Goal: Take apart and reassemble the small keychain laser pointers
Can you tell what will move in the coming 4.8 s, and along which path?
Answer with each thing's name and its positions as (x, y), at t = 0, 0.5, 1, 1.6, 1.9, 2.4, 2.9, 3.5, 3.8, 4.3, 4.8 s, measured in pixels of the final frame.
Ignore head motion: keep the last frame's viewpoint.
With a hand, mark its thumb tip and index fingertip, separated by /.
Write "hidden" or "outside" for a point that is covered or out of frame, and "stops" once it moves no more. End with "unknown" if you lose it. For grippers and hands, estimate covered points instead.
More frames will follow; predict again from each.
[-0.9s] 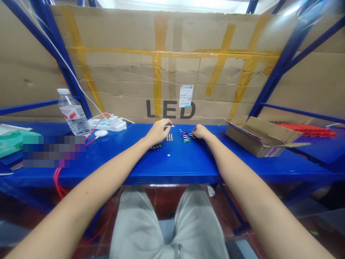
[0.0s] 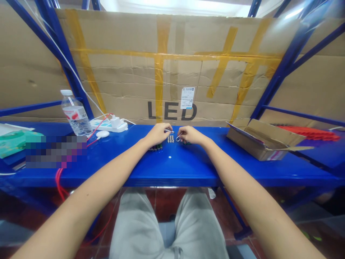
silver keychain laser pointer: (169, 130) (171, 135) (172, 136) (173, 137) (173, 133) (178, 131) stops
left hand: (169, 132)/(173, 131) (170, 137)/(173, 137) (172, 138)/(177, 138) (172, 139)/(177, 140) (172, 135)/(176, 135) (178, 133)/(180, 132) (162, 110)/(178, 116) (157, 110)/(175, 115) stops

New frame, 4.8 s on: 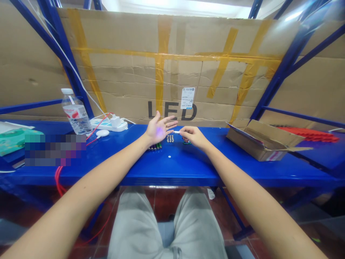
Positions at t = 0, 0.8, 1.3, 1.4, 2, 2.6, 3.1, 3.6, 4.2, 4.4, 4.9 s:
silver keychain laser pointer: (177, 132) (178, 132) (179, 131) (180, 131) (181, 130) (180, 131) (178, 130) (168, 124) (165, 130) (166, 132) (166, 132)
silver carabiner clip: hidden hidden hidden hidden hidden hidden hidden (177, 125) (175, 129) (175, 132) (175, 132)
left hand: (158, 109)/(176, 115) (159, 109)/(177, 116) (160, 110)/(178, 117) (160, 110)/(177, 117) (161, 110)/(178, 117) (162, 110)/(178, 118) (174, 123)/(174, 124) (167, 126)/(167, 125) (162, 130)/(163, 129) stops
right hand: (179, 133)/(180, 135) (179, 133)/(180, 135) (180, 132)/(181, 135) (181, 131)/(182, 134) (183, 131)/(183, 133) (181, 132)/(182, 133) (180, 132)/(181, 134) (175, 127)/(172, 124) (178, 129)/(176, 130) (179, 130)/(177, 132) (178, 131)/(175, 133)

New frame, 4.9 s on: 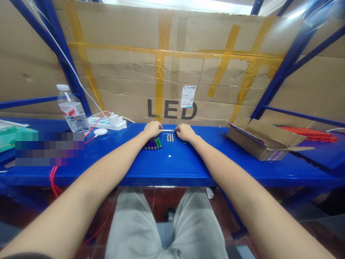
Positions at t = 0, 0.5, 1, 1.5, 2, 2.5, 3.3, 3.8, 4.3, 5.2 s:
green keychain laser pointer: (160, 143) (160, 143) (160, 143) (160, 143) (162, 144) hidden hidden (174, 129) (183, 126) (182, 127)
left hand: (162, 131)/(163, 131) (161, 130)/(162, 129) (158, 138)/(161, 137) (159, 140)/(160, 139) (165, 143)/(164, 141) (175, 144)/(173, 143) (166, 142)/(165, 142) (172, 124)/(172, 124) (164, 136)/(168, 138) (165, 142)/(167, 143)
right hand: (177, 130)/(174, 132) (182, 129)/(177, 127) (190, 132)/(187, 132) (187, 132)/(185, 133) (186, 132)/(185, 133) (186, 129)/(184, 131) (185, 129)/(184, 131) (173, 132)/(175, 135) (181, 126)/(183, 127) (181, 128)/(181, 128)

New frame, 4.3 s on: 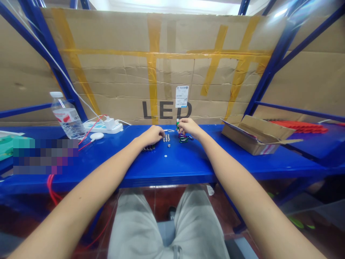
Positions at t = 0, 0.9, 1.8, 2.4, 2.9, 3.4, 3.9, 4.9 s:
green keychain laser pointer: (178, 126) (177, 127) (171, 130) (172, 131) (173, 130) (174, 129) (173, 127) (173, 125)
left hand: (161, 137)/(165, 139) (162, 142)/(164, 144) (166, 134)/(167, 134) (171, 131)/(172, 130) (172, 131)/(173, 131) (171, 131)/(172, 130) (170, 131)/(172, 131) (170, 128)/(171, 128)
right hand: (177, 126)/(178, 127) (177, 128)/(177, 128) (174, 134)/(170, 130) (173, 136)/(170, 134) (173, 135)/(170, 133) (174, 134)/(171, 130) (176, 127)/(169, 128) (175, 127)/(173, 124)

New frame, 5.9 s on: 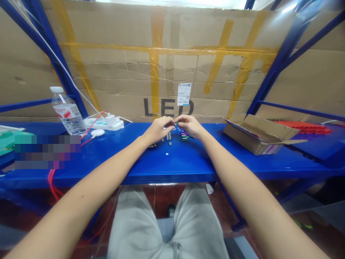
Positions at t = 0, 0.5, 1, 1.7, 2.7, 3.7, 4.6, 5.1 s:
right hand: (177, 125)/(176, 122) (177, 120)/(177, 119) (177, 119)/(177, 114) (175, 118)/(176, 117) (176, 121)/(175, 119) (177, 115)/(178, 115) (176, 113)/(181, 120) (176, 113)/(181, 120)

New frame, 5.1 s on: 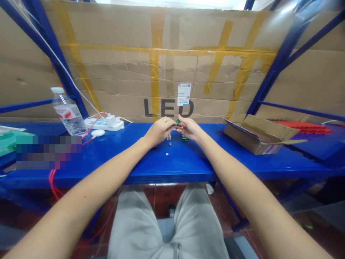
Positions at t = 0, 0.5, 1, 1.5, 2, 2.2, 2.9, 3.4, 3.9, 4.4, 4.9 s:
green keychain laser pointer: (177, 122) (175, 123) (175, 123) (176, 123) (176, 132) (176, 133) stops
left hand: (175, 126)/(176, 127) (174, 125)/(173, 123) (174, 126)/(176, 125) (173, 125)/(174, 123) (161, 138)/(164, 139) (161, 139)/(165, 140) (163, 142)/(163, 141) (164, 140)/(166, 141) (173, 133)/(174, 135) (168, 131)/(171, 132) (160, 139)/(163, 140)
right hand: (176, 113)/(181, 120) (175, 123)/(175, 123) (176, 129)/(173, 125) (174, 129)/(174, 124) (173, 139)/(176, 134) (174, 140)/(174, 136) stops

